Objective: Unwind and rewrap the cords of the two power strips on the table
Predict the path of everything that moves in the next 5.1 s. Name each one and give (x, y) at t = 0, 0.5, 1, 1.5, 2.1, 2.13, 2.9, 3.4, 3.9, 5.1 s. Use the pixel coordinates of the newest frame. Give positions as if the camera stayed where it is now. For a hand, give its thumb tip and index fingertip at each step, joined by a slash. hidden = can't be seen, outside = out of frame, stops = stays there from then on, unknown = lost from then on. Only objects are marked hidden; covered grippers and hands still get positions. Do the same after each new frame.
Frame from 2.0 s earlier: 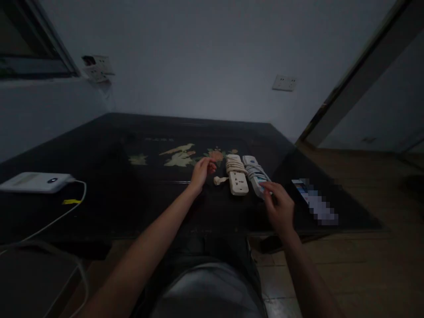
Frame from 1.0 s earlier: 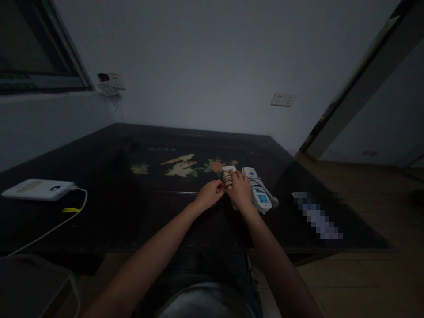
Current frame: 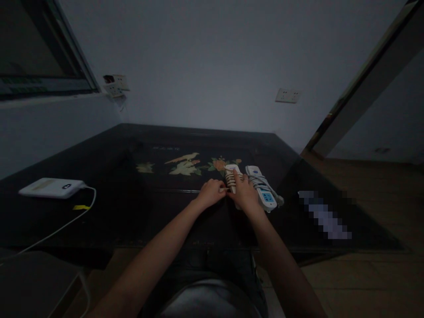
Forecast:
cream Philips power strip with cord: (235, 182) (232, 177) (232, 173) (226, 177) (242, 169) (242, 168) (235, 168) (231, 172) (225, 189) (231, 171)
left hand: (225, 191)/(225, 190) (224, 189)/(224, 189) (226, 186)/(224, 186) (215, 169)/(216, 171) (201, 165)/(202, 166) (201, 165)/(202, 167) (225, 185)/(224, 168) (224, 178)/(225, 174) (206, 161)/(206, 154) (225, 181)/(226, 169)
right hand: (228, 192)/(235, 170) (231, 184)/(235, 164) (229, 179)/(235, 160) (223, 186)/(231, 163) (238, 174)/(244, 160) (239, 174)/(243, 159) (233, 176)/(240, 156) (231, 180)/(236, 158) (230, 201)/(223, 175) (230, 180)/(236, 157)

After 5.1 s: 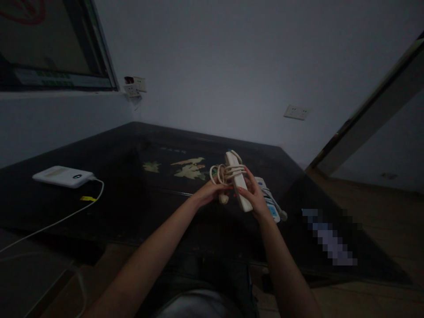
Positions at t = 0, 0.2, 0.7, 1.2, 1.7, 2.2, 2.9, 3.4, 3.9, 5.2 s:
cream Philips power strip with cord: (238, 180) (235, 182) (232, 186) (229, 198) (240, 184) (260, 173) (242, 177) (238, 180) (227, 197) (237, 182)
left hand: (231, 189)/(233, 177) (230, 188)/(232, 176) (221, 178)/(221, 171) (213, 170)/(213, 165) (207, 170)/(206, 165) (214, 175)/(218, 174) (231, 184)/(228, 169) (221, 175)/(222, 170) (198, 162)/(198, 155) (221, 175)/(224, 173)
right hand: (237, 189)/(244, 167) (234, 191)/(240, 168) (234, 196)/(238, 169) (234, 212)/(227, 185) (237, 190)/(244, 171) (264, 184)/(263, 166) (240, 183)/(248, 166) (238, 185)/(243, 168) (231, 208)/(227, 183) (239, 188)/(239, 168)

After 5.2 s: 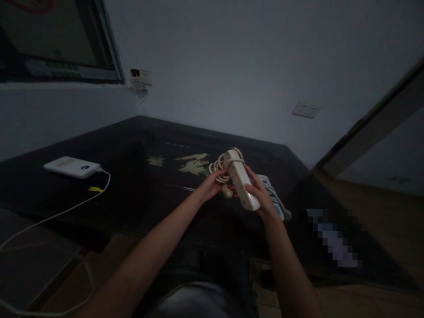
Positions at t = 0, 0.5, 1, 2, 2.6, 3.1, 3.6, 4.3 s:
cream Philips power strip with cord: (242, 179) (238, 189) (240, 196) (252, 176) (245, 178) (242, 178) (238, 180) (213, 180)
right hand: (244, 185)/(245, 165) (245, 199)/(237, 174) (243, 204)/(236, 187) (255, 182)/(253, 167) (245, 184)/(245, 168) (242, 184)/(242, 170) (236, 188)/(237, 171) (240, 172)/(239, 172)

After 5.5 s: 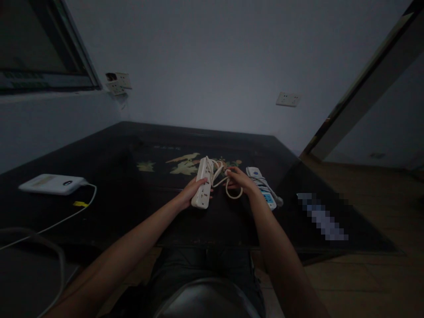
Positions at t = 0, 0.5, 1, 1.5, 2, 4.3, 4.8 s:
cream Philips power strip with cord: (203, 183) (202, 182) (200, 179) (191, 173) (183, 168) (154, 155) (127, 158)
left hand: (207, 179)/(207, 177) (206, 179)/(207, 177) (204, 177)/(206, 173) (195, 170)/(195, 167) (186, 166)/(186, 163) (138, 151)/(166, 149) (81, 146)/(140, 134)
right hand: (227, 172)/(226, 169) (232, 165)/(230, 164) (237, 165)/(239, 155) (265, 151)/(273, 141) (270, 153)/(275, 143) (319, 163)/(325, 155) (301, 180)/(296, 176)

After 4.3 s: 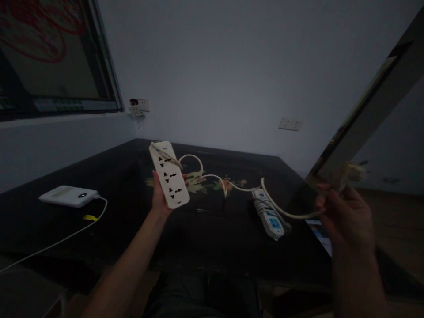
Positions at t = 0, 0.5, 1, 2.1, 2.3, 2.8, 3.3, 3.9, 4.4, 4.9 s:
cream Philips power strip with cord: (169, 174) (150, 178) (161, 195) (230, 223) (233, 224) (237, 223) (235, 220) (230, 218) (228, 219) (228, 222)
left hand: (154, 169)/(178, 168) (119, 168)/(162, 157) (133, 183)/(180, 179) (232, 211)/(231, 200) (229, 220)/(227, 202) (197, 207)/(188, 189) (197, 205)/(202, 205) (208, 239)/(213, 223) (206, 240)/(214, 228) (215, 242)/(222, 236)
right hand: (324, 190)/(329, 183) (308, 206)/(302, 201) (263, 219)/(253, 212) (249, 224)/(242, 220) (250, 222)/(244, 218) (243, 229)/(247, 215) (231, 230)/(235, 226) (221, 233)/(214, 223) (219, 233)/(213, 223) (215, 237)/(209, 216)

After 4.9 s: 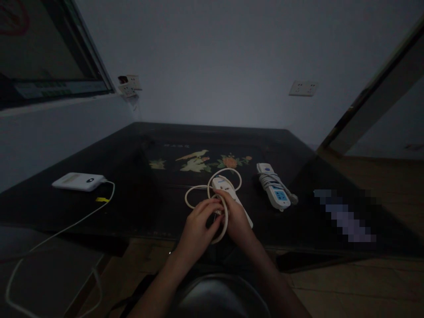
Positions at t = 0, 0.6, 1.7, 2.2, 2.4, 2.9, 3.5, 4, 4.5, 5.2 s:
cream Philips power strip with cord: (231, 197) (229, 195) (239, 180) (250, 183) (249, 183) (250, 187) (247, 181) (263, 171) (271, 175) (272, 165)
left hand: (219, 216)/(225, 210) (207, 202)/(209, 196) unknown
right hand: (219, 211)/(212, 192) (229, 217)/(222, 197) (236, 195)/(235, 183) (247, 195)/(247, 183) (246, 198)/(250, 188) (254, 186)/(263, 179) (245, 194)/(258, 176) (253, 192)/(287, 166) (257, 200)/(299, 166) (257, 191)/(287, 159)

